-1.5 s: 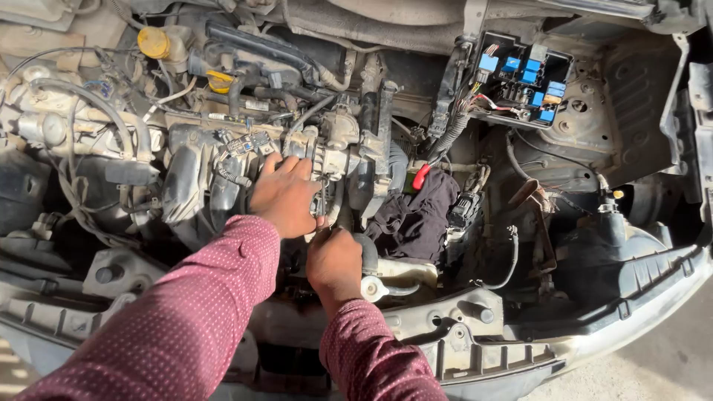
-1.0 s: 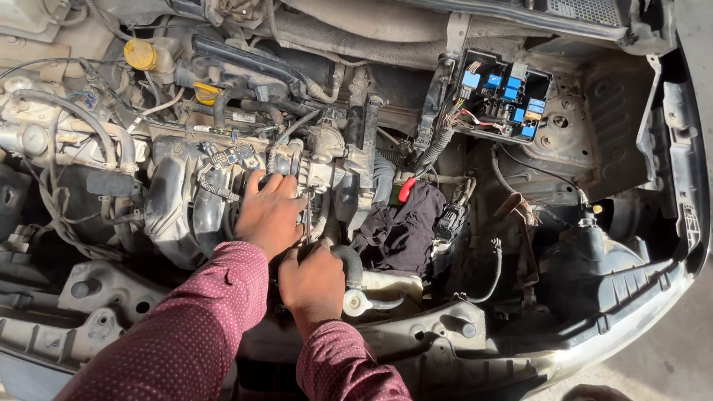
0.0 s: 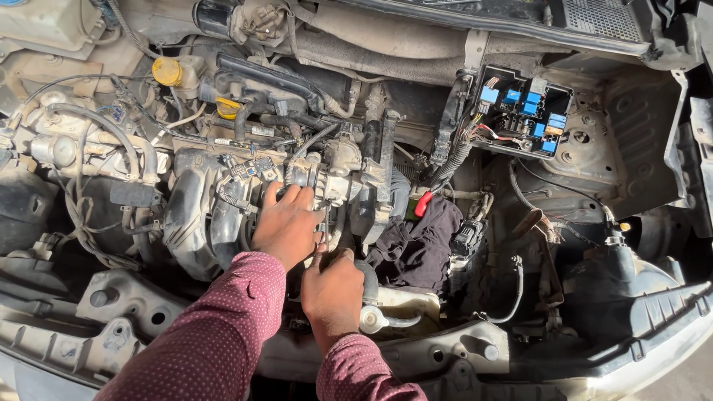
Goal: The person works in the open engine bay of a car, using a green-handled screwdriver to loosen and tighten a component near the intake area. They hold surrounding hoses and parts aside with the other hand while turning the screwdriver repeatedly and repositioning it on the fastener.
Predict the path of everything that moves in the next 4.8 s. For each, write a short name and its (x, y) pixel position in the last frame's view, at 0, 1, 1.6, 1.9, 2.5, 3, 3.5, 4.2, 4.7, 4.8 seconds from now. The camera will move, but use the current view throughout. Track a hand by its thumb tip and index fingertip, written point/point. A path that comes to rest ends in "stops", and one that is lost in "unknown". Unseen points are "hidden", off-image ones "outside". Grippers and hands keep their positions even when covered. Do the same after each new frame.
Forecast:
right hand: (322, 248)/(331, 263) (316, 252)/(322, 275) (320, 251)/(324, 279) (322, 251)/(325, 277) (319, 250)/(321, 276) (317, 253)/(322, 273) (314, 257)/(335, 264) (315, 255)/(344, 263) (317, 251)/(322, 272) (318, 251)/(324, 269)

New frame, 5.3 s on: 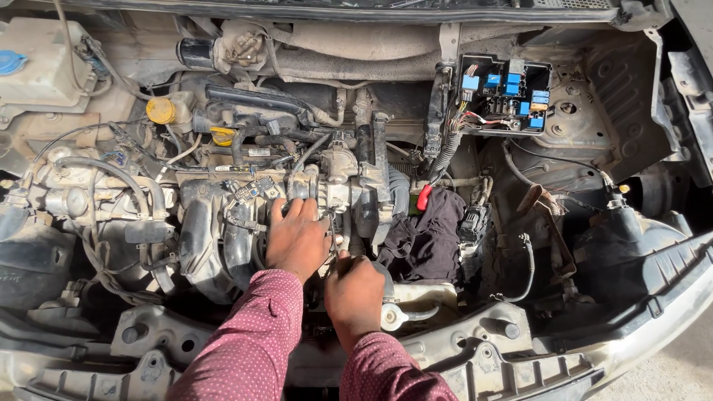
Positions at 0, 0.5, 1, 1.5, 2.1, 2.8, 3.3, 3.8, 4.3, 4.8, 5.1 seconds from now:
right hand: (341, 253)/(346, 274) (321, 269)/(352, 273) (328, 268)/(339, 285) (328, 262)/(349, 277) (331, 262)/(338, 287) (332, 261)/(338, 289) (320, 275)/(354, 268) (333, 258)/(339, 282) (321, 270)/(341, 277) (321, 264)/(336, 279) (325, 264)/(349, 272)

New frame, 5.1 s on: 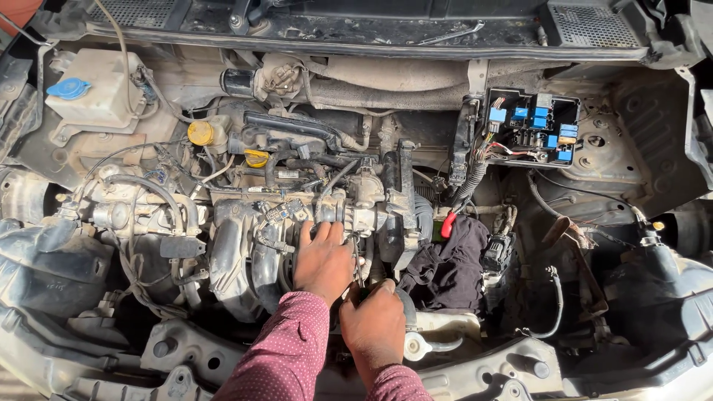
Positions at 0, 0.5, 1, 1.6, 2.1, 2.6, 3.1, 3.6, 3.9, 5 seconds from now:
green-handled screwdriver: (359, 287) (357, 283) (359, 290) (360, 289) (361, 291) (361, 290) (362, 287) (359, 302) (355, 303) hidden
left hand: (353, 260)/(347, 255) (352, 262)/(348, 252) (353, 262)/(349, 248) (356, 264)/(349, 251) (354, 264)/(350, 251) (355, 262)/(350, 251) (354, 263)/(350, 251) (347, 276)/(350, 252) (339, 275)/(346, 257) unknown
right hand: (354, 286)/(377, 295) (360, 282)/(358, 308) (352, 293)/(368, 305) (352, 291)/(363, 312) (355, 290)/(364, 307) (354, 291)/(377, 294) (365, 284)/(363, 305) (347, 303)/(367, 318) (343, 307)/(364, 316) unknown

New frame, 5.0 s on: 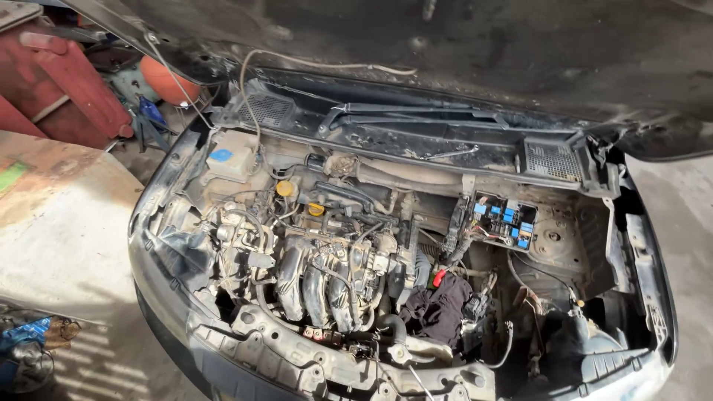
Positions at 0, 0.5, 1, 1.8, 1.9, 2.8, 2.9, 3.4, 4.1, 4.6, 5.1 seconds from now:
green-handled screwdriver: hidden hidden (391, 357) (371, 244) (358, 220) (303, 141) (298, 137) (285, 136) (236, 187) (252, 184) (258, 190)

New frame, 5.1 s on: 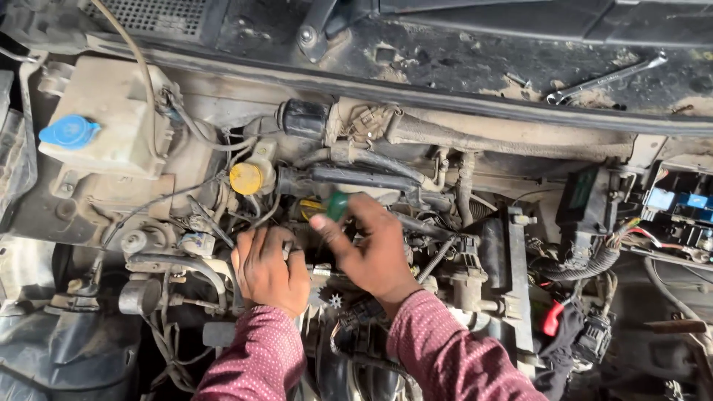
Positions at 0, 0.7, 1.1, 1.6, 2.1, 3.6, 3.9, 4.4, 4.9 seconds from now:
green-handled screwdriver: (332, 207) (335, 209) (316, 236) (308, 235) hidden hidden (305, 226) (308, 239) (306, 229)
left hand: (299, 249)/(292, 240) (295, 249)/(294, 245) (294, 249)/(292, 248) (294, 255)/(294, 246) (295, 255)/(292, 246) (292, 254)/(291, 249) (291, 255)/(291, 248) stops
right hand: (315, 222)/(327, 207) (317, 221)/(323, 205) (303, 247)/(316, 227) (311, 252)/(318, 230) (301, 257)/(324, 248) (324, 241)/(336, 209) (295, 243)/(317, 220) (301, 256)/(314, 240) (301, 249)/(307, 224)

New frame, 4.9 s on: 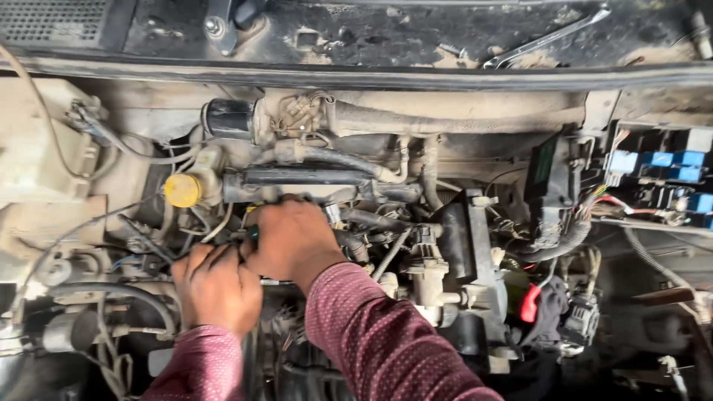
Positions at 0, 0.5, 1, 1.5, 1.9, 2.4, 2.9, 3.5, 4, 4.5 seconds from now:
green-handled screwdriver: (253, 234) (249, 238) (249, 246) (235, 242) (254, 251) (254, 246) (251, 254) (245, 235) (263, 252) (262, 248)
right hand: (247, 256)/(255, 229) (248, 265)/(268, 237) (255, 269)/(269, 243) (238, 236)/(255, 237) (244, 273)/(257, 247) (250, 273)/(258, 248) (256, 269)/(276, 242) (240, 250)/(249, 236) (252, 276)/(271, 262) (264, 269)/(268, 248)

